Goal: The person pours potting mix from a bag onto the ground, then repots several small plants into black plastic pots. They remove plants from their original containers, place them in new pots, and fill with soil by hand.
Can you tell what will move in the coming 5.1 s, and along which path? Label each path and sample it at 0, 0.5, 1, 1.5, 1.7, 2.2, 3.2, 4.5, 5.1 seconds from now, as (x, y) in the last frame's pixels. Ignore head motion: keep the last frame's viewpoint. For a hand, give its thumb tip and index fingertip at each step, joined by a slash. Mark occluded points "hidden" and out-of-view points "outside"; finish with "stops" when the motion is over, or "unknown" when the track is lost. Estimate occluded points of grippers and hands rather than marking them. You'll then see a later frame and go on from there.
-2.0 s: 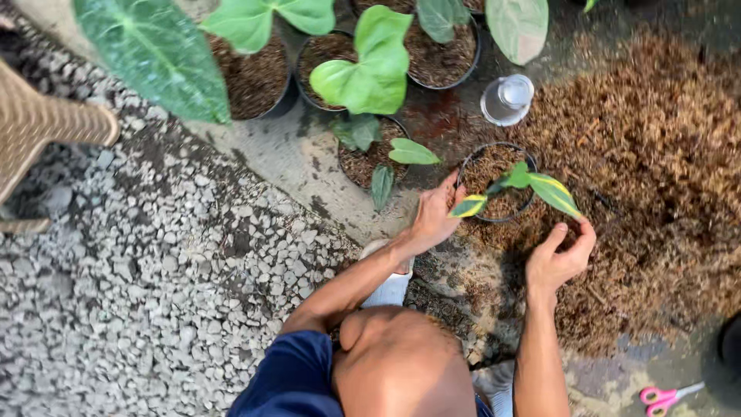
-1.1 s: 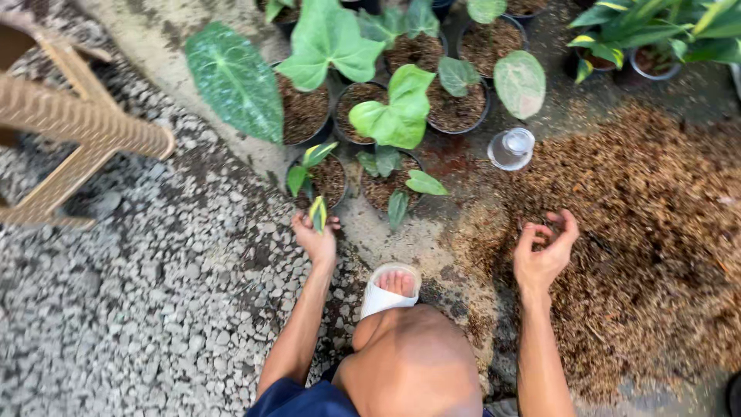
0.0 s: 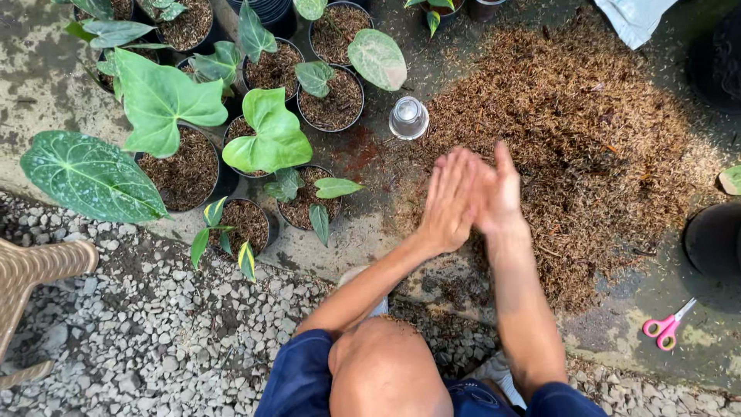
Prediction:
clear plastic cup: (408, 117) (402, 112) (410, 98) (418, 83) stops
small black plastic pot: hidden hidden hidden hidden hidden hidden hidden (432, 180) (419, 171)
left hand: (477, 195)/(470, 153) (451, 120)/(450, 95) (432, 87)/(458, 38) outside outside outside (401, 31)/(404, 6) (406, 184)/(404, 169) (404, 194)/(394, 172)
right hand: (507, 141)/(460, 146) (427, 198)/(445, 167) (434, 195)/(440, 175) (405, 211)/(404, 193) (404, 215)/(402, 201) (399, 224)/(397, 207) (401, 218)/(402, 194) (431, 195)/(435, 195) (430, 198)/(431, 194)

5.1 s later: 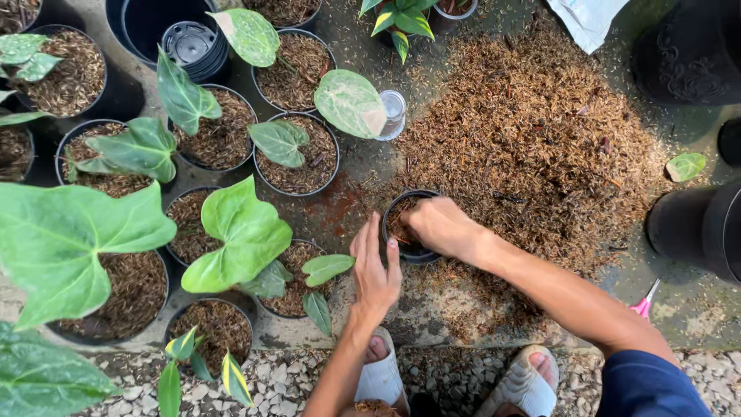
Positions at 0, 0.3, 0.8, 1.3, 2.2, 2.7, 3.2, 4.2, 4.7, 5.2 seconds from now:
clear plastic cup: (454, 12) (454, 12) (457, 12) (448, 170) (417, 248) (423, 252) (431, 230) (441, 206) (354, 195) (356, 208)
variegated plant with long leaves: hidden hidden outside (565, 150) (520, 313) (518, 316) (522, 293) (522, 267) (519, 226) (548, 224)
left hand: (392, 240)/(374, 214) (388, 245)/(374, 220) (410, 260)/(398, 235) (425, 227)/(385, 172) (431, 242)/(398, 227) (432, 242)/(406, 230) (442, 238)/(429, 201) (467, 229)/(425, 193) (360, 213)/(314, 199) (371, 211)/(334, 194)
right hand: (414, 232)/(413, 226) (418, 145)/(421, 150) (456, 20)/(459, 12) (483, 188)/(481, 170) (433, 234)/(435, 216) (443, 236)/(440, 214) (449, 249)/(451, 200) (455, 172)/(438, 168) (470, 167)/(452, 163) (501, 173)/(490, 170)

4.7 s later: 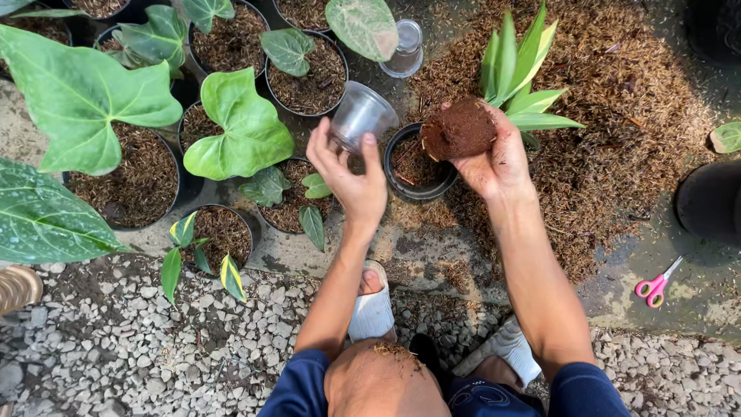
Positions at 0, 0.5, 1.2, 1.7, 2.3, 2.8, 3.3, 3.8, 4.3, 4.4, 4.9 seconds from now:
small black plastic pot: (419, 161) (419, 161) (423, 140) (419, 149) stops
clear plastic cup: (361, 118) (366, 141) stops
variegated plant with long leaves: (501, 98) (535, 108) (508, 162) (443, 203) (435, 211) (460, 191) (525, 171) (481, 179) (473, 179) (473, 179) (478, 183)
yellow-striped plant cutting with root clump: hidden hidden hidden hidden hidden (415, 232) (418, 231) (403, 263) (393, 289) stops
left hand: (366, 138)/(323, 121) (381, 147)/(344, 124) (391, 161)/(377, 145) (436, 211)/(438, 197) (431, 233)/(432, 205) (430, 229)/(426, 204) (422, 244)/(423, 215) (408, 226)/(420, 208) (447, 209)/(445, 188) (447, 213)/(443, 191) (451, 218)/(446, 196)
right hand: (484, 103)/(467, 99) (516, 111)/(506, 109) (478, 172)/(484, 169) (443, 228)/(449, 194) (440, 219)/(438, 204) (454, 210)/(455, 202) (500, 184)/(500, 174) (468, 199)/(465, 187) (470, 220)/(466, 188) (462, 220)/(462, 188) (462, 223)/(464, 193)

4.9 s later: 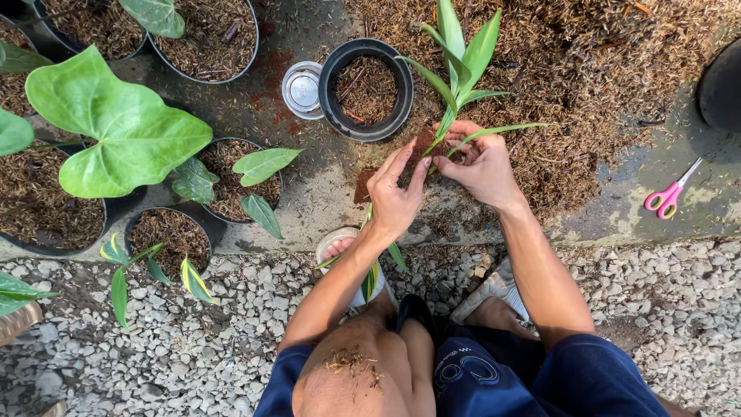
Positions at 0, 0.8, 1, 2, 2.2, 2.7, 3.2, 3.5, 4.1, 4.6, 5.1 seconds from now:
variegated plant with long leaves: (450, 114) (439, 119) (429, 118) (436, 131) (440, 130) (441, 137) (427, 132) (425, 130) (426, 129) (455, 117) (527, 82)
slender green plant cutting: hidden hidden hidden hidden hidden hidden hidden hidden (412, 130) (400, 127) (443, 167)
left hand: (424, 161)/(415, 136) (425, 174)/(423, 134) (420, 168)/(416, 138) (426, 186)/(424, 164) (424, 181)/(425, 164) (422, 183)/(420, 156) (423, 177)/(420, 164) (424, 175)/(420, 162) (420, 176)/(416, 158) (413, 173)/(412, 159) (426, 195)/(429, 184)
right hand: (438, 163)/(436, 128) (439, 178)/(435, 145) (443, 170)/(428, 139) (439, 160)/(436, 156) (442, 158)/(438, 156) (438, 160)/(437, 152) (436, 180)/(428, 150) (432, 180)/(425, 150) (441, 168)/(445, 144) (464, 156)/(471, 133) (514, 132)/(541, 107)

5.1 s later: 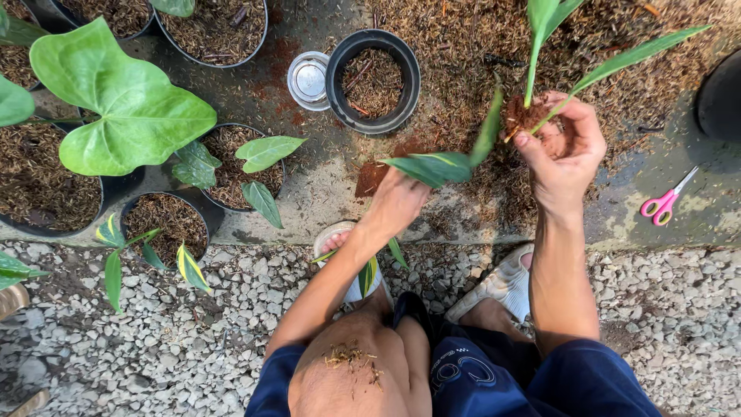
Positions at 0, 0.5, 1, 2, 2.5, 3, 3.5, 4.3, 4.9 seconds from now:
variegated plant with long leaves: (534, 81) (400, 82) (371, 64) (340, 72) (372, 69) (366, 70) (389, 94) (397, 74) (367, 41)
left hand: (427, 193)/(431, 182) (399, 112)/(400, 84) (369, 79)/(367, 63) (335, 85)/(328, 72) (371, 84)/(364, 76) (364, 88)/(360, 89) (374, 120)/(367, 98) (403, 84)/(370, 52) (378, 63)/(370, 51)
right hand: (519, 131)/(547, 107) (414, 134)/(423, 106) (454, 93)/(457, 61) (388, 77)/(366, 58) outside (553, 16)/outside (402, 75)/(352, 37) (508, 7)/outside (419, 114)/(396, 89)

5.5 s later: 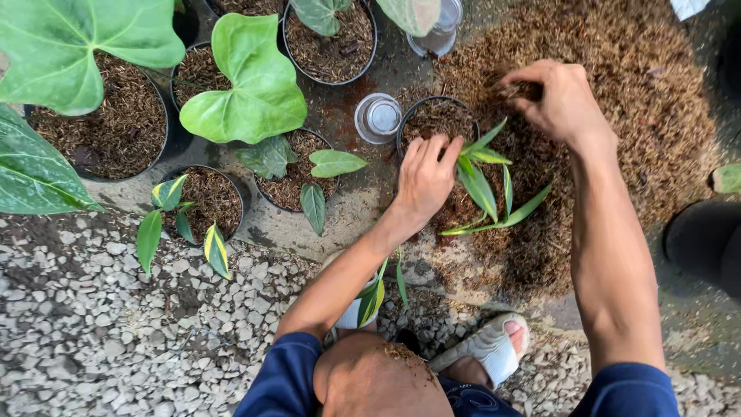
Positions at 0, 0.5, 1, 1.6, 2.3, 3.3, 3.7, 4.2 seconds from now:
variegated plant with long leaves: (469, 159) (462, 163) (447, 135) (440, 108) (439, 128) (424, 140) (425, 154) (431, 137)
left hand: (453, 157)/(458, 138) (450, 156)/(453, 140) (456, 148)/(460, 130) (455, 123)/(450, 110) (435, 149)/(420, 78) (441, 152)/(435, 131) (437, 157)/(436, 147) (423, 152)/(423, 106)
right hand: (510, 100)/(497, 79) (466, 100)/(432, 97) (530, 119)/(522, 92) (464, 174)/(454, 163) (487, 175)/(492, 150) (509, 123)/(500, 112) (445, 141)/(439, 122) (461, 131)/(474, 104)

